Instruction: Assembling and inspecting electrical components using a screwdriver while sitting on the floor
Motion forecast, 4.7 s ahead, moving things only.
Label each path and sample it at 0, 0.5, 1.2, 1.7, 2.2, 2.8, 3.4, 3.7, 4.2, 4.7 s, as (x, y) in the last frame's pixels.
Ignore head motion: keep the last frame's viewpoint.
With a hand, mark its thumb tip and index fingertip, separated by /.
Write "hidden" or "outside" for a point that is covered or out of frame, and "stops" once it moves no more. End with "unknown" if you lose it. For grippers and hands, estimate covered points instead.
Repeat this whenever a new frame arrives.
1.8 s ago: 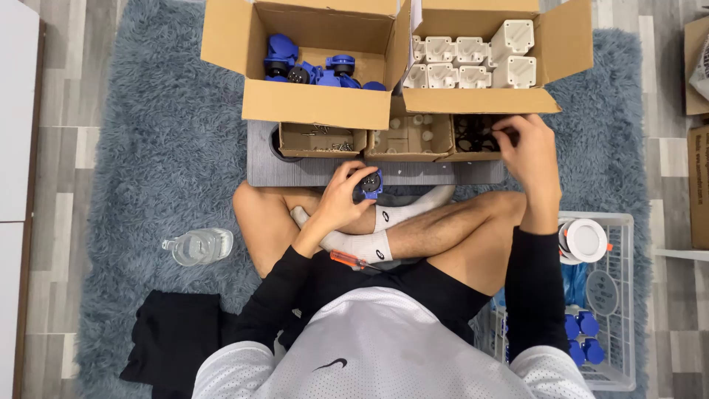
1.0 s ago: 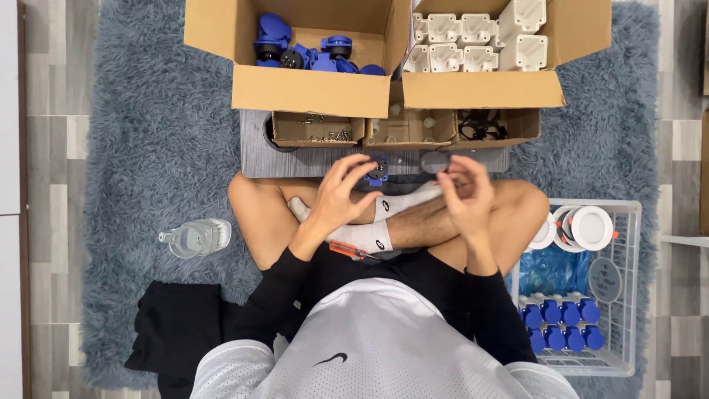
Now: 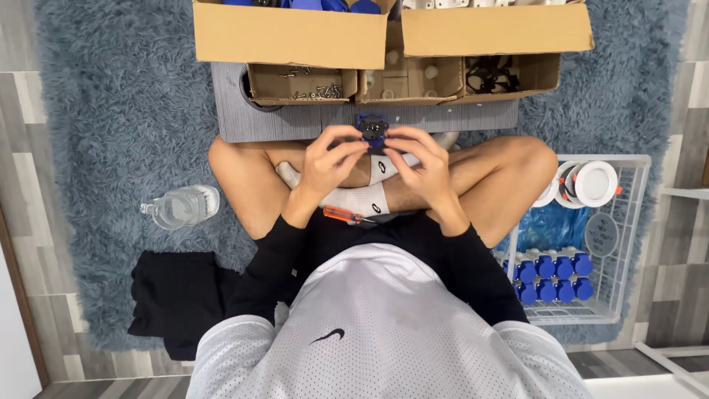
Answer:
left hand: (364, 144)/(366, 147) (358, 137)/(362, 138) (358, 137)/(361, 139) (357, 139)/(357, 141) (374, 149)/(360, 115) (373, 153)/(357, 114) stops

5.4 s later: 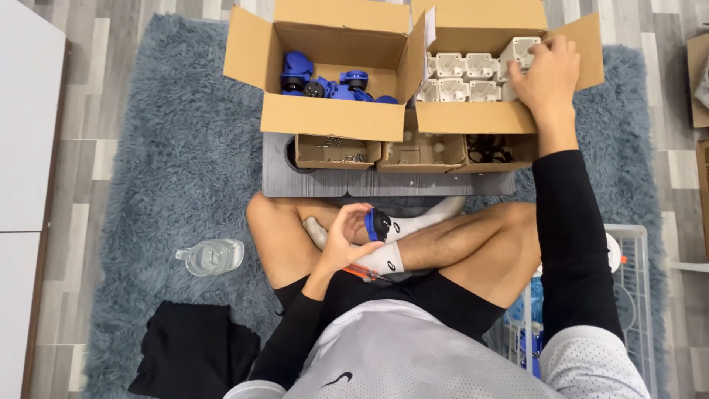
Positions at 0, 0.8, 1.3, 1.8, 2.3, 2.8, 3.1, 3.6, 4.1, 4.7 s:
blue socket with black core: (377, 225) (369, 222) (366, 220) (394, 237) (397, 236) (396, 236) (395, 237) (391, 240) (379, 238) (362, 232)
white plastic housing: (521, 53) (520, 88) (410, 223) (402, 241) (404, 240) (403, 241) (402, 242) (392, 231) (379, 225) (373, 223)
left hand: (379, 248)/(367, 210) (376, 243)/(369, 204) (380, 237)/(368, 201) (397, 253)/(395, 223) (401, 253)/(398, 223) (403, 255)/(398, 223) (403, 255)/(397, 224) (388, 235)/(389, 210) (385, 238)/(380, 213) (373, 226)/(373, 209)
right hand: (515, 59)/(532, 52) (521, 101)/(535, 94) (401, 244)/(418, 204) (392, 257)/(402, 216) (396, 253)/(404, 215) (395, 252)/(404, 217) (395, 253)/(403, 219) (389, 253)/(399, 225) (392, 244)/(388, 219) (415, 194)/(408, 172)

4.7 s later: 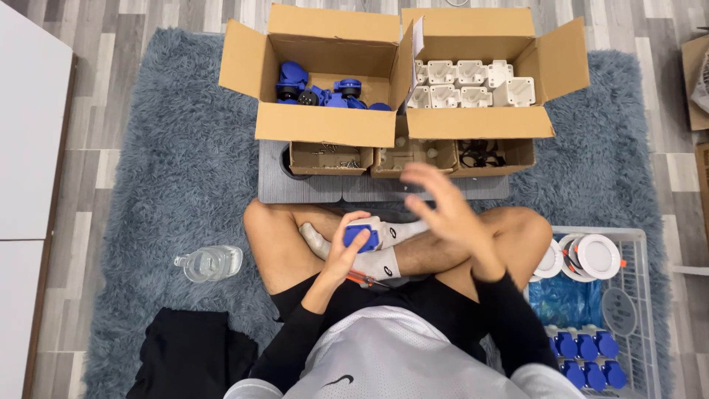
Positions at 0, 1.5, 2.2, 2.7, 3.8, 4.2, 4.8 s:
blue socket with black core: (359, 237) (355, 241) (353, 239) (350, 238) (365, 245) (375, 252) (388, 269)
white plastic housing: (370, 228) (366, 234) (367, 232) (364, 230) (369, 230) (374, 234) (386, 250)
small white cap: hidden hidden (411, 162) (388, 227) (388, 233) hidden hidden
left hand: (369, 231)/(369, 215) (368, 234)/(364, 222) (364, 230)/(362, 218) (360, 229)/(358, 217) (388, 248)/(374, 223) (396, 254)/(377, 225) (406, 268)/(399, 244)
right hand: (408, 198)/(401, 176) (395, 151)/(403, 132) (414, 168)/(408, 155) (389, 235)/(386, 225) (388, 241)/(388, 231) (392, 229)/(386, 236) (397, 222)/(389, 252)

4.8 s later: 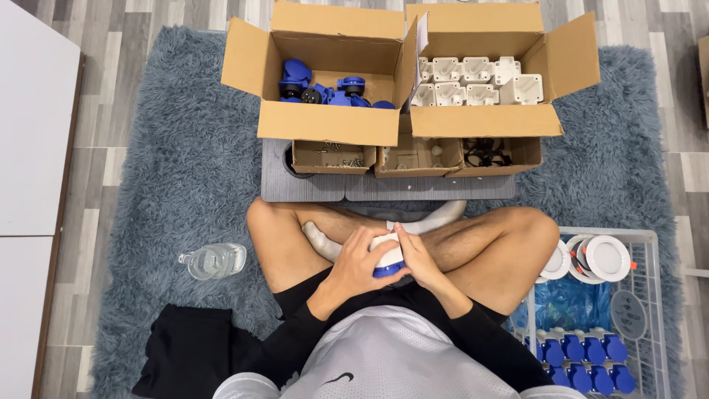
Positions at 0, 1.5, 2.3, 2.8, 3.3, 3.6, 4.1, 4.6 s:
blue socket with black core: (388, 268) (366, 207) (373, 199) (376, 194) stops
white plastic housing: (385, 249) (371, 214) (369, 208) (371, 207) (383, 206) (377, 202) stops
orange-handled screwdriver: hidden (353, 275) (432, 226) (402, 161) (382, 156) (398, 151) (425, 151) (431, 151)
left hand: (405, 267)/(398, 243) (380, 221)/(365, 194) (386, 209)/(366, 189) (382, 211)/(369, 180) (400, 211)/(381, 183) (378, 198)/(359, 175) (346, 165)/(346, 156) (337, 154)/(342, 151)
right hand: (397, 221)/(389, 250) (359, 287)/(354, 267) (426, 232)/(441, 193) (409, 167)/(438, 151) (390, 160)/(404, 143) (417, 152)/(439, 136) (453, 152)/(479, 136) (459, 150)/(485, 136)

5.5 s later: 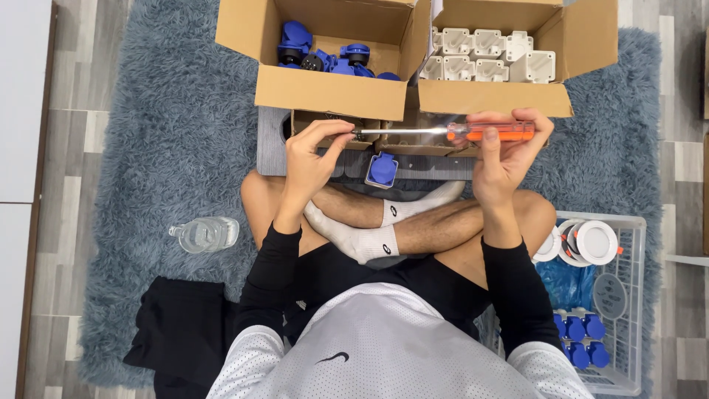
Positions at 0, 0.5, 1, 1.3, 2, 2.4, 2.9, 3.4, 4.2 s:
orange-handled screwdriver: (470, 132) (473, 131) (497, 118) (500, 113) (438, 118) (432, 111) (428, 118) (426, 116) (416, 120)
small metal screw: (353, 131) (356, 138) (382, 160) (407, 156) (397, 151) (397, 156) (394, 163) hidden hidden
left hand: (349, 132)/(352, 130) (354, 143)/(353, 137) (383, 174)/(382, 162) (397, 190)/(395, 161) (392, 185)/(384, 160) stops
right hand: (492, 128)/(519, 117) (491, 131)/(529, 108) (504, 112)/(565, 73) (498, 112)/(550, 72) (443, 129)/(451, 80) (414, 114)/(433, 68) (432, 137)/(420, 76) (400, 114)/(424, 72) (395, 113)/(410, 75)

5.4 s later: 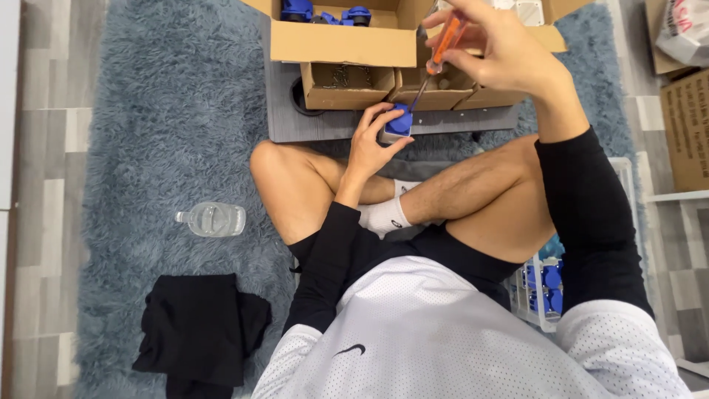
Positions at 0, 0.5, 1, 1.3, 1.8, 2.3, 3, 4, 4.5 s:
orange-handled screwdriver: (442, 47) (448, 57) (454, 54) (455, 58) (451, 63) (453, 64) (481, 47) (423, 79) (470, 64)
left hand: (410, 140)/(401, 114) (405, 142)/(396, 116) (403, 149)/(394, 122) (404, 149)/(395, 122) (408, 147)/(398, 120) (407, 147)/(398, 119) (408, 145)/(398, 119) (398, 117)/(380, 100) (369, 90)/(364, 72)
right hand: (447, 54)/(436, 16) (418, 51)/(444, 8) (438, 66)/(447, 12) (442, 67)/(440, 14) (428, 71)/(436, 26) (446, 83)/(445, 38) (477, 47)/(515, 7) (420, 84)/(435, 65) (475, 64)/(502, 44)

